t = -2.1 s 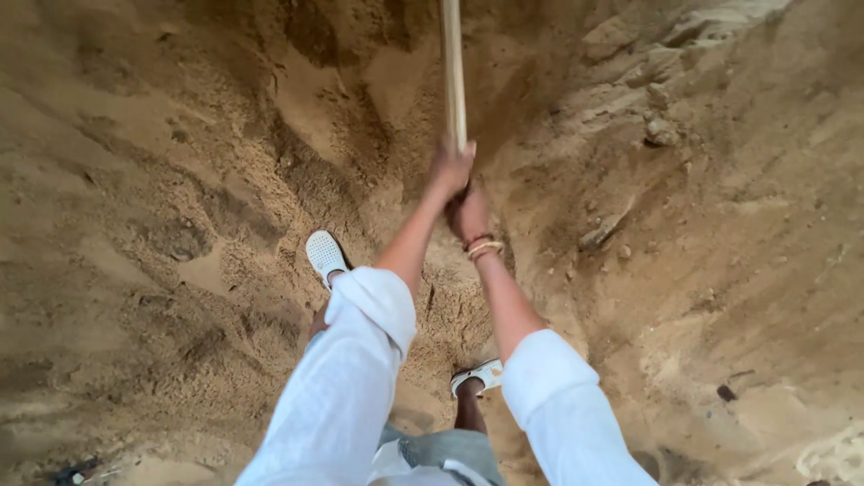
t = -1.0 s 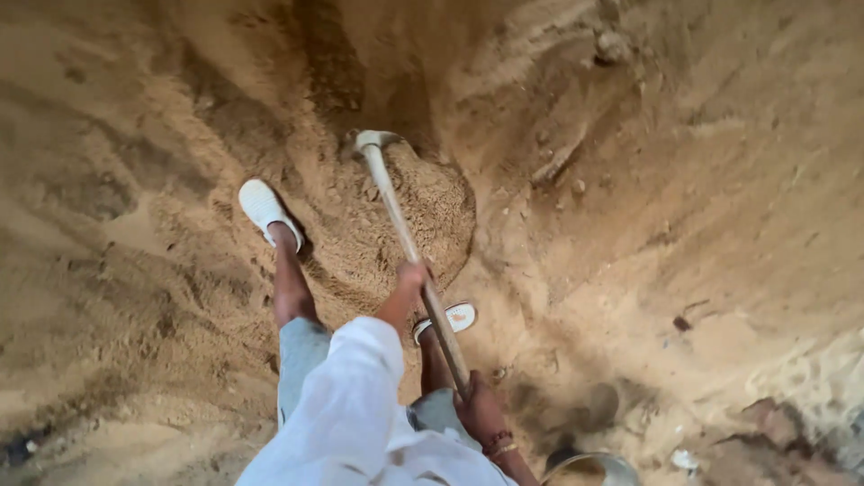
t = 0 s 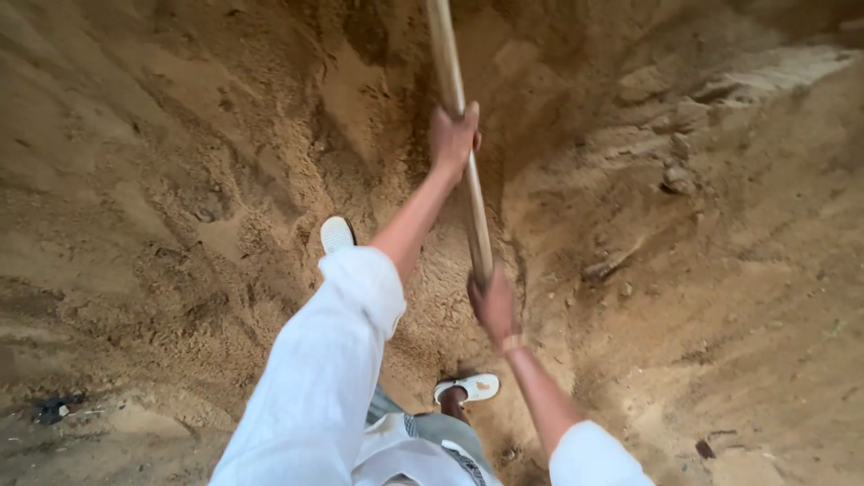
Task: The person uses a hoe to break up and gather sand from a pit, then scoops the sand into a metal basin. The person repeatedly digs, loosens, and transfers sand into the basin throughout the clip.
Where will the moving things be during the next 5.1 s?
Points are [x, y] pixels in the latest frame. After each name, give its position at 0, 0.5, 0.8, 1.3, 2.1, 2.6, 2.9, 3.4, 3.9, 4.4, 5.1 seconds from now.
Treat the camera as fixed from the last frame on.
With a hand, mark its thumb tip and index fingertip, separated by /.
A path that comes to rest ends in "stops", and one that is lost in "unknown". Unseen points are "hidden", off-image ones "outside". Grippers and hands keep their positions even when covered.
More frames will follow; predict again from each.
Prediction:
hoe with wooden handle: [447, 68] [409, 126] [425, 190] [451, 284] [466, 284] [463, 347] [447, 342] [416, 356] [417, 359] [431, 369] [420, 353]
left hand: [476, 111]/[465, 114] [439, 223]/[427, 222] [462, 275]/[460, 281] [474, 322]/[474, 326] [497, 327]/[498, 333] [494, 363]/[497, 367] [499, 361]/[501, 367] [478, 377]/[478, 381] [472, 358]/[474, 362] [470, 370]/[471, 375] [478, 368]/[478, 373]
right hand: [471, 277]/[485, 266] [419, 244]/[420, 240] [448, 303]/[449, 302] [491, 444]/[504, 433] outside/[565, 462] [530, 474]/[536, 444] [507, 473]/[521, 440] outside/[468, 455] outside/[457, 442] outside/[474, 445] outside/[464, 449]

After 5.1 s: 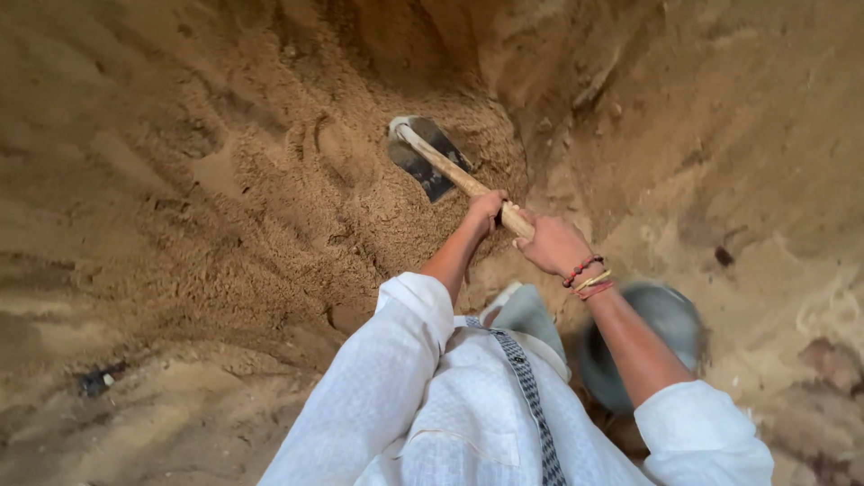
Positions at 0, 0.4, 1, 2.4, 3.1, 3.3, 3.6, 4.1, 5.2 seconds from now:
hoe with wooden handle: [451, 170] [456, 167] [465, 180] [440, 249] [448, 266] [453, 272] [457, 281] [503, 352] [536, 363]
left hand: [506, 191]/[507, 197] [505, 195]/[501, 198] [497, 205]/[496, 212] [488, 315]/[472, 307] [491, 332]/[488, 338] [491, 337]/[485, 342] [506, 346]/[496, 350] [565, 403]/[567, 413] [547, 354]/[548, 358]
right hand: [517, 244]/[520, 212] [523, 241]/[527, 208] [559, 273]/[560, 240] [486, 367]/[488, 352] [482, 371]/[485, 373] [485, 375]/[485, 382] [501, 379]/[508, 374] [573, 439]/[569, 426] [623, 446]/[624, 448]

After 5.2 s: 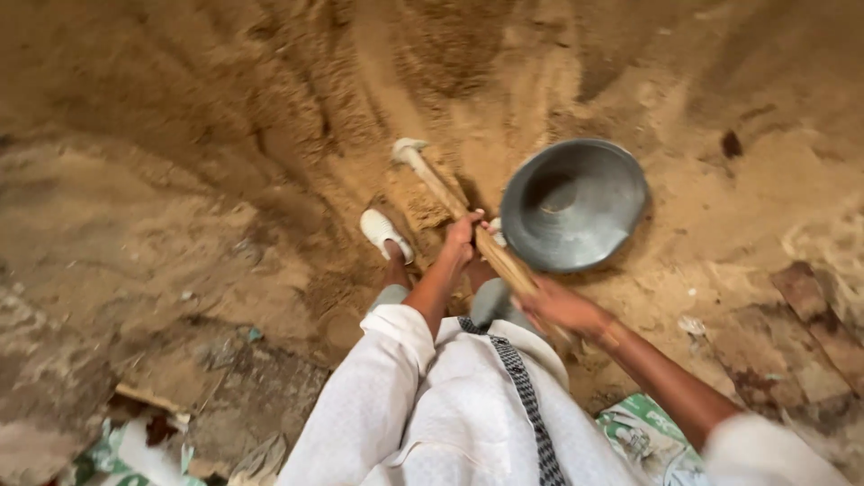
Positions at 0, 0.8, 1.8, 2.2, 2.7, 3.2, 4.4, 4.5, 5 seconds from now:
hoe with wooden handle: [455, 209] [530, 189] [429, 137] [436, 172] [446, 150] [557, 255] [330, 40] [349, 86] [341, 97]
left hand: [479, 211]/[480, 215] [548, 186]/[550, 195] [474, 237]/[468, 247] [476, 255]/[473, 267] [474, 166]/[478, 176] [562, 241]/[562, 249] [409, 130]/[406, 148] [423, 177]/[418, 189] [392, 146]/[400, 154]
right hand: [517, 301]/[520, 305] [642, 379]/[649, 361] [450, 263]/[452, 260] [447, 273]/[448, 279] [462, 214]/[463, 222] [682, 453]/[691, 446] [387, 156]/[387, 146] [399, 202]/[400, 203] [381, 174]/[383, 177]

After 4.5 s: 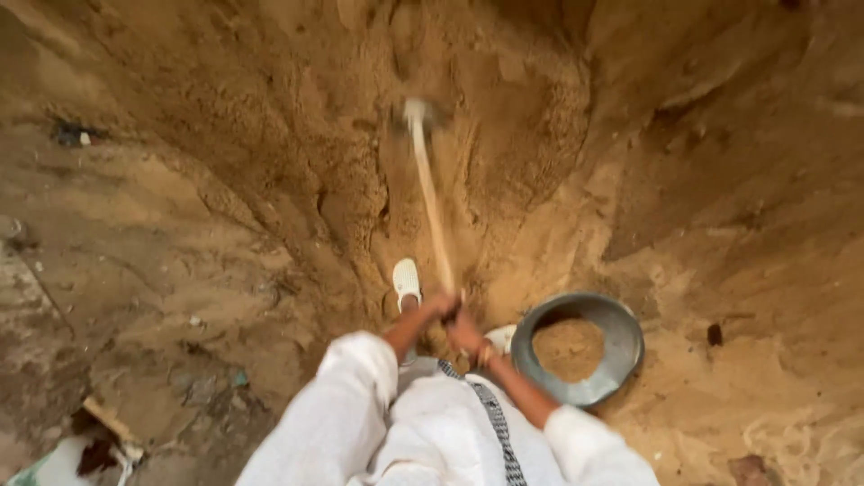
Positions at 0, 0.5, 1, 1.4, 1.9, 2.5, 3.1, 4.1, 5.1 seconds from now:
hoe with wooden handle: [431, 203] [427, 214] [509, 296] [578, 373] [494, 316] [379, 299] [492, 30] [479, 115] [433, 165]
left hand: [465, 291]/[456, 298] [455, 265]/[459, 273] [504, 267]/[501, 273] [572, 342]/[566, 351] [472, 273]/[472, 279] [384, 277]/[383, 283] outside [485, 186]/[479, 198] [392, 245]/[378, 235]
right hand: [445, 312]/[445, 312] [440, 286]/[438, 287] [599, 483]/[598, 450] outside outside/[614, 466] [555, 414]/[556, 384] [550, 260]/[567, 246] [462, 226]/[462, 228] [539, 266]/[541, 262]

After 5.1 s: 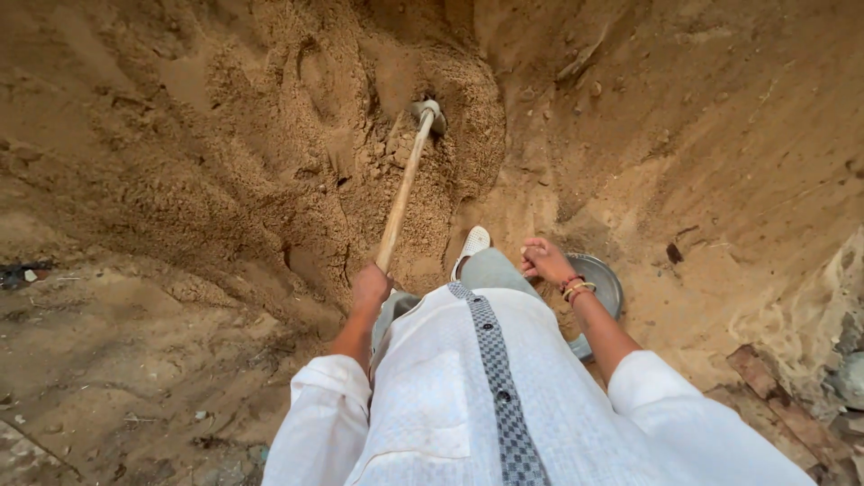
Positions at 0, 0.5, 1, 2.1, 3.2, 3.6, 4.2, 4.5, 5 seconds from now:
hoe with wooden handle: [404, 193] [407, 193] [405, 183] [416, 211] [428, 53] outside outside outside outside
left hand: [392, 274]/[376, 270] [386, 281]/[370, 277] [377, 274]/[375, 274] [343, 344]/[337, 325] [284, 181]/[278, 171] outside outside outside outside
right hand: [524, 248]/[524, 244] [531, 222]/[528, 220] [497, 175]/[496, 176] [418, 180]/[419, 189] outside/[443, 15] outside outside outside outside

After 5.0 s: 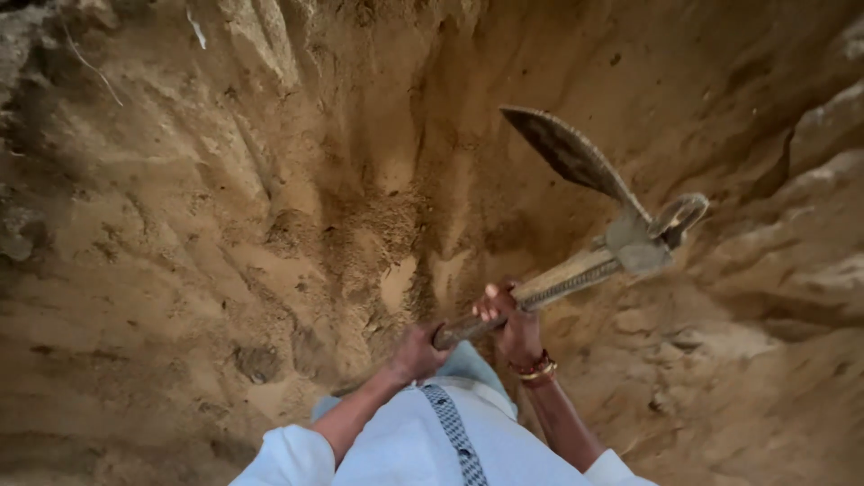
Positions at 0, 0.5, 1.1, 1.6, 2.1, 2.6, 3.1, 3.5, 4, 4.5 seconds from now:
hoe with wooden handle: [560, 281] [562, 197] [538, 57] [457, 59] [475, 95] [425, 32] [473, 149] outside [498, 68] [509, 93]
left hand: [452, 339]/[450, 325] [460, 271]/[454, 254] [487, 159]/[477, 158] [487, 140]/[477, 154] [489, 169]/[482, 181] [445, 119]/[437, 125] [497, 213]/[491, 220] [526, 68]/[513, 74] [502, 152]/[490, 163] [504, 181]/[490, 197]
right hand: [490, 290]/[501, 297] [495, 201]/[506, 212] [481, 84]/[482, 86] [441, 79]/[448, 85] [457, 113]/[457, 117] [403, 52]/[408, 56] [461, 173]/[466, 176] outside [483, 98]/[484, 106] [487, 109]/[485, 114]

